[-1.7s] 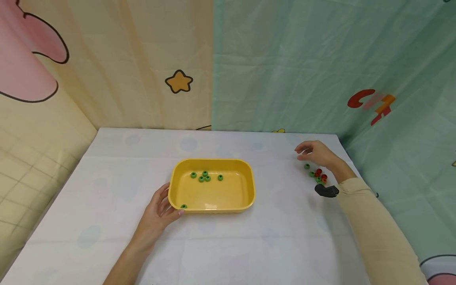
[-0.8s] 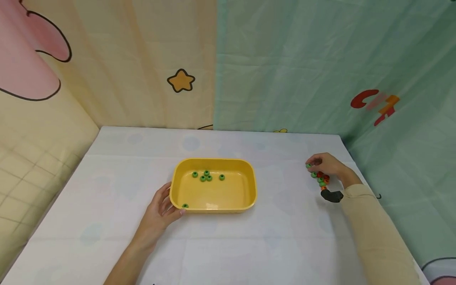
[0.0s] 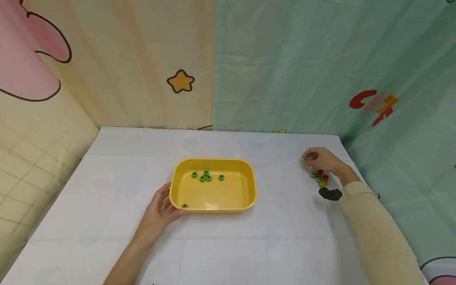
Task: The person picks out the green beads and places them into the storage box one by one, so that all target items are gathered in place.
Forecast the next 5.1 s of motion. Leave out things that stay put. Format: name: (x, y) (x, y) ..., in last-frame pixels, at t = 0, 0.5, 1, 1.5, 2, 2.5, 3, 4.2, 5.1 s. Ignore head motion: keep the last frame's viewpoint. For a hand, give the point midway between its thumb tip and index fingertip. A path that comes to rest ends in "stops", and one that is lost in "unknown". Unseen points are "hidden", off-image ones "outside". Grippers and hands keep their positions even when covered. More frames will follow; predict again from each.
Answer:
green bead: (304, 160) (291, 159) (279, 157) (267, 157) (252, 158) (237, 160) (223, 162) (220, 172) (220, 172)
right hand: (302, 162) (289, 161) (277, 160) (265, 160) (250, 161) (235, 164) (220, 165) (223, 163) (258, 161)

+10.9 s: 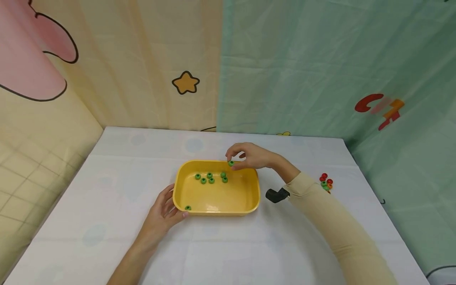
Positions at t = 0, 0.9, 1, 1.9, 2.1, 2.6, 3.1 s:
green bead: (231, 163) (216, 175) stops
right hand: (228, 166) (220, 164) (222, 164) (241, 161) (245, 161) (261, 161) (281, 160)

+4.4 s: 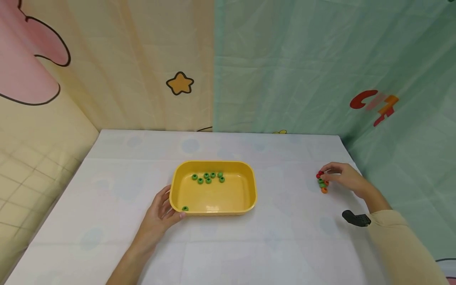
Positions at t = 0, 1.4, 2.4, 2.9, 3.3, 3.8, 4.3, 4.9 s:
green bead: (321, 181) (320, 180) (320, 180) (317, 178) (309, 174) (294, 170) (279, 166) (258, 162)
right hand: (320, 175) (319, 180) (318, 183) (316, 180) (307, 177) (292, 172) (277, 168) (256, 163)

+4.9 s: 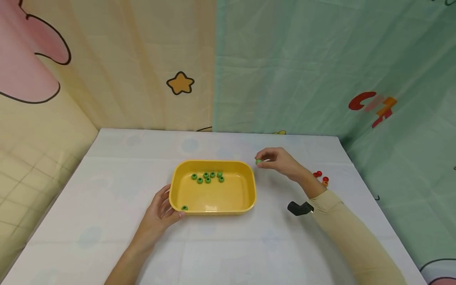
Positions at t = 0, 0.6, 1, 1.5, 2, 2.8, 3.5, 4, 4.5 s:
green bead: (258, 162) (229, 162) (221, 160) (199, 208) stops
right hand: (255, 163) (226, 164) (219, 162) (226, 161) (247, 161) (281, 166) (311, 173) (327, 185) (325, 188)

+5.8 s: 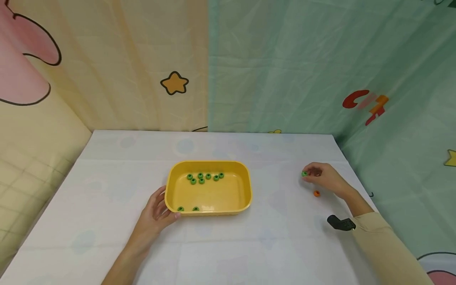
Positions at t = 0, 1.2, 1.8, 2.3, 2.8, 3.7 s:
green bead: (304, 173) (275, 166) (256, 162) (239, 164) (224, 166) (210, 183)
right hand: (302, 177) (272, 169) (254, 166) (236, 167) (220, 169) unknown

